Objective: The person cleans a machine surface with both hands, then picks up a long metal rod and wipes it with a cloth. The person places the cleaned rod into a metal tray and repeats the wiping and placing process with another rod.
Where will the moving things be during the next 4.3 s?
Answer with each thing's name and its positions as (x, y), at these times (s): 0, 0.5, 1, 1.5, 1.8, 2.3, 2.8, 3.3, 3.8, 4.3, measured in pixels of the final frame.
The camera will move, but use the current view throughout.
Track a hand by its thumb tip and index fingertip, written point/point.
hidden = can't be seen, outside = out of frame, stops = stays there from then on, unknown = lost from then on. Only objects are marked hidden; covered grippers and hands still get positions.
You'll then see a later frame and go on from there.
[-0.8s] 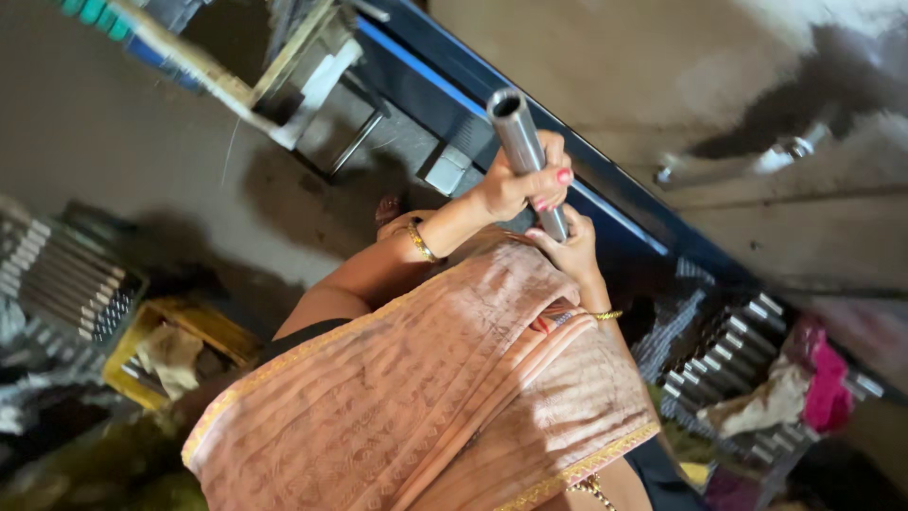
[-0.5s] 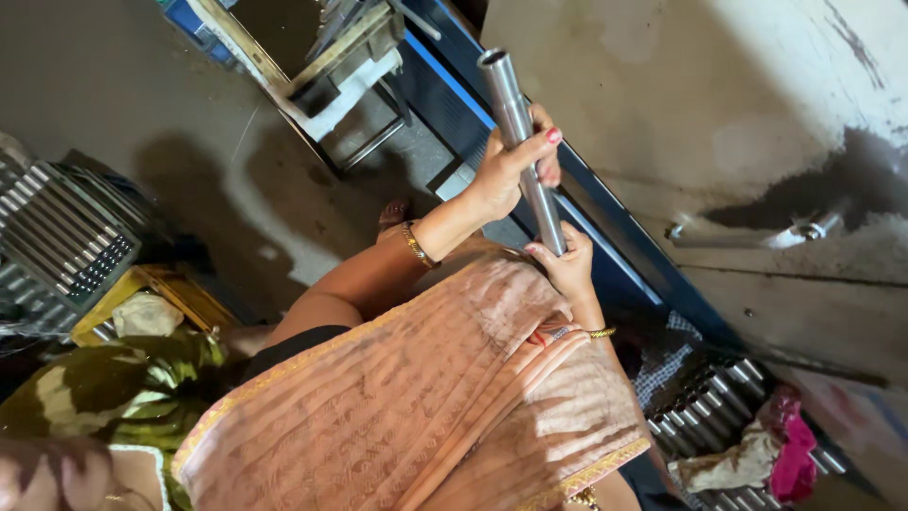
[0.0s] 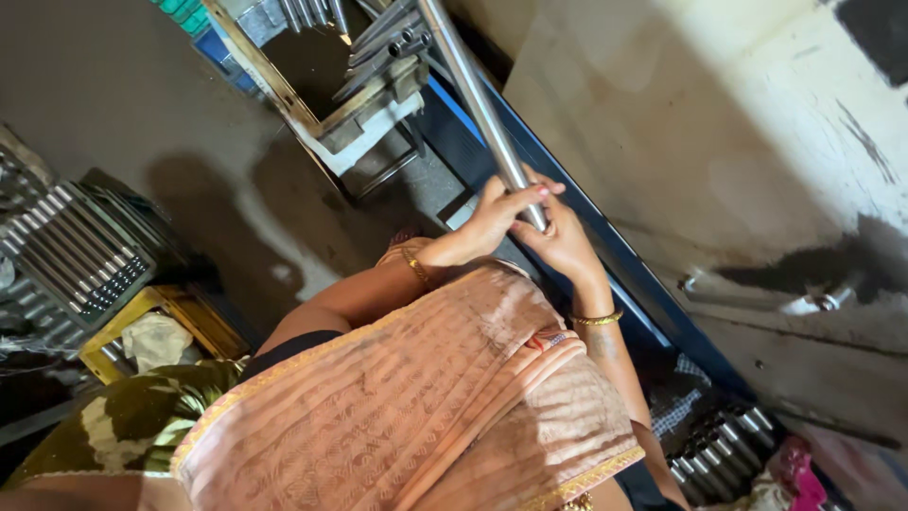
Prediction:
long shiny metal rod: (482, 111) (345, 65) (324, 83) (310, 88) (310, 94) (300, 92) (293, 53) stops
left hand: (539, 189)/(535, 188) (386, 85)/(390, 91) (353, 80)/(353, 84) (335, 90)/(312, 99) (341, 112)/(301, 101) (341, 75)/(317, 60) (453, 49)/(441, 43) (651, 118)/(680, 82) (764, 138)/(835, 108) (860, 131)/outside
right hand: (517, 229)/(525, 199) (521, 209)/(516, 196) (539, 233)/(535, 224) (542, 271)/(542, 264) (539, 270)/(539, 263) (533, 268)/(534, 260) (564, 289)/(570, 278) (728, 370)/(839, 410) (816, 341)/outside (905, 285)/outside

